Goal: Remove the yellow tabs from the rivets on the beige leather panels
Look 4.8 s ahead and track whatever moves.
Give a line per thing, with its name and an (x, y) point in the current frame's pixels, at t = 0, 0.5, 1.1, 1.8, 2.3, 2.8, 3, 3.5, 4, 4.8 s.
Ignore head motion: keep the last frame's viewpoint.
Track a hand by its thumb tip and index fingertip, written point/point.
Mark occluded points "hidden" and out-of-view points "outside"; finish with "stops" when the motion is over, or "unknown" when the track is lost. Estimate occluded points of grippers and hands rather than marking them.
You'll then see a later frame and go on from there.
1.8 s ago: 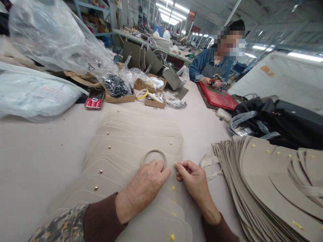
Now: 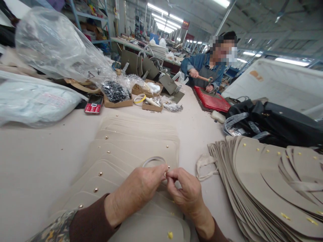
roll of yellow tape: (154, 167) (150, 161) (146, 158) (145, 161) (153, 163) (153, 164) (153, 163) (152, 160) stops
left hand: (163, 177)/(165, 178) (159, 171)/(159, 178) (155, 170)/(156, 173) (155, 171)/(156, 175) (162, 173)/(168, 167) (161, 174)/(164, 174) (162, 171)/(161, 178) (160, 173)/(160, 176) (158, 175)/(160, 178) (156, 173)/(159, 177)
right hand: (173, 177)/(166, 180) (171, 167)/(173, 171) (170, 166)/(171, 163) (170, 168)/(169, 173) (175, 172)/(172, 169) (171, 173)/(166, 177) (169, 171)/(167, 174) (170, 156)/(170, 159) (170, 156)/(172, 156) (176, 153)/(176, 151)

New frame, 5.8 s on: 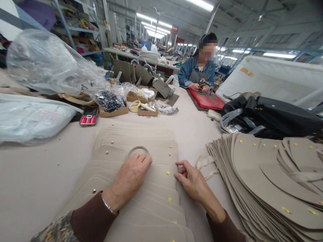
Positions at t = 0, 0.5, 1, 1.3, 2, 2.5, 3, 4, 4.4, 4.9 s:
roll of yellow tape: (138, 157) (142, 164) (150, 170) (151, 170) (157, 172) (150, 174) (149, 173) (149, 173) (153, 173) (153, 170)
small yellow tape tab: hidden hidden hidden hidden (172, 167) (173, 169) (170, 183) hidden hidden hidden
left hand: (147, 165)/(149, 169) (152, 172)/(152, 178) (157, 178)/(162, 162) (160, 181)/(165, 172) (163, 183)/(166, 190) (158, 184)/(160, 189) (160, 184)/(161, 189) (159, 183)/(161, 188) (164, 182)/(171, 170) (164, 180)/(166, 181)
right hand: (178, 175)/(175, 166) (177, 163)/(177, 159) (170, 176)/(164, 172) (168, 181)/(164, 185) (171, 168)/(173, 173) (172, 169)/(175, 173) (171, 183)/(172, 189) (171, 182)/(172, 189) (174, 180)/(170, 177) (173, 180)/(168, 185)

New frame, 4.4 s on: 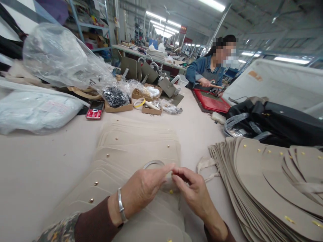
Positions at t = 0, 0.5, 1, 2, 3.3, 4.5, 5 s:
roll of yellow tape: (154, 169) (155, 167) (153, 165) (152, 168) (157, 166) (149, 162) (152, 164)
left hand: (164, 179)/(172, 168) (165, 177)/(167, 178) (163, 179)/(163, 183) (158, 181)/(162, 184) (163, 174)/(163, 181) (157, 173)/(158, 176) (163, 174)/(169, 164)
right hand: (174, 178)/(170, 175) (174, 179)/(169, 183) (175, 166)/(176, 170) (173, 167)/(170, 169) (173, 165)/(174, 169) (173, 170)/(171, 172) (172, 174)/(171, 172)

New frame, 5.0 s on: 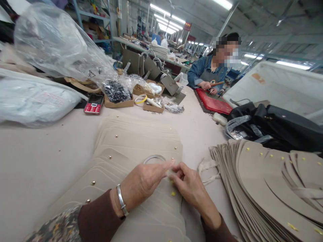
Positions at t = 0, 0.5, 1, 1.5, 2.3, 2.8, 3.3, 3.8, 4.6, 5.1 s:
roll of yellow tape: (154, 165) (156, 164) (154, 163) (154, 164) (153, 163) (157, 163) (157, 163) (153, 151) (151, 157) (154, 161)
left hand: (165, 175)/(171, 166) (166, 175)/(166, 177) (164, 177)/(164, 182) (161, 179)/(162, 182) (161, 174)/(162, 179) (166, 175)/(173, 162) (167, 172)/(165, 180) (161, 164)/(161, 167) (157, 167)/(159, 170) (165, 171)/(172, 165)
right hand: (174, 175)/(172, 173) (175, 176)/(169, 180) (176, 160)/(175, 164) (174, 159)/(173, 157) (176, 168)/(174, 172) (175, 174)/(168, 171) (173, 173)/(170, 176) (180, 159)/(180, 162) (178, 160)/(176, 163) (178, 159)/(175, 156)

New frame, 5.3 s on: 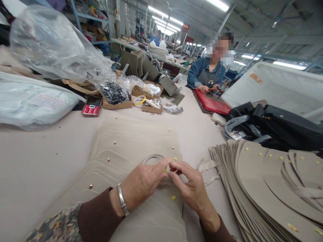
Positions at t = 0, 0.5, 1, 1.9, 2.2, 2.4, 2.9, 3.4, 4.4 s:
roll of yellow tape: (154, 165) (154, 166) (160, 169) (154, 168) (153, 168) (154, 167) (157, 164) (156, 162) (147, 154)
small yellow tape tab: hidden hidden (179, 169) (175, 178) (173, 181) (172, 179) hidden hidden hidden
left hand: (165, 174)/(172, 160) (165, 173)/(164, 179) (168, 180)/(169, 186) (161, 181)/(163, 184) (161, 180)/(163, 184) (163, 180)/(163, 184) (168, 173)/(175, 162) (165, 172)/(165, 176) (154, 164)/(157, 168)
right hand: (173, 172)/(168, 169) (172, 175)/(169, 178) (176, 169)/(178, 177) (175, 181)/(175, 176) (178, 185)/(176, 187) (175, 180)/(173, 183) (179, 173)/(175, 171) (175, 175)/(168, 177) (173, 148)/(171, 151)

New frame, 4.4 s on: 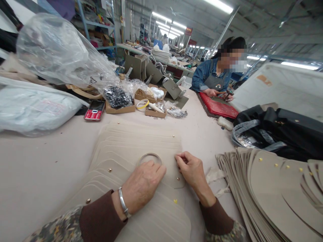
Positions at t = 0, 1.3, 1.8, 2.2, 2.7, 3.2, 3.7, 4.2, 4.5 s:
roll of yellow tape: (150, 163) (157, 167) (157, 170) (157, 171) (152, 166) (152, 166) (156, 165) (157, 170) (159, 170)
left hand: (157, 175)/(160, 180) (168, 175)/(171, 169) (169, 180)/(173, 166) (168, 180)/(168, 186) (159, 178)/(161, 183) (159, 178)/(161, 183) (163, 177)/(164, 182) (169, 182)/(176, 167) (167, 180)/(172, 176)
right hand: (178, 157)/(176, 160) (179, 156)/(178, 155) (175, 179)/(170, 181) (176, 178)/(172, 181) (180, 181)/(181, 187) (182, 183)/(182, 185) (176, 187)/(181, 200) (177, 181)/(169, 177) (177, 181)/(170, 186)

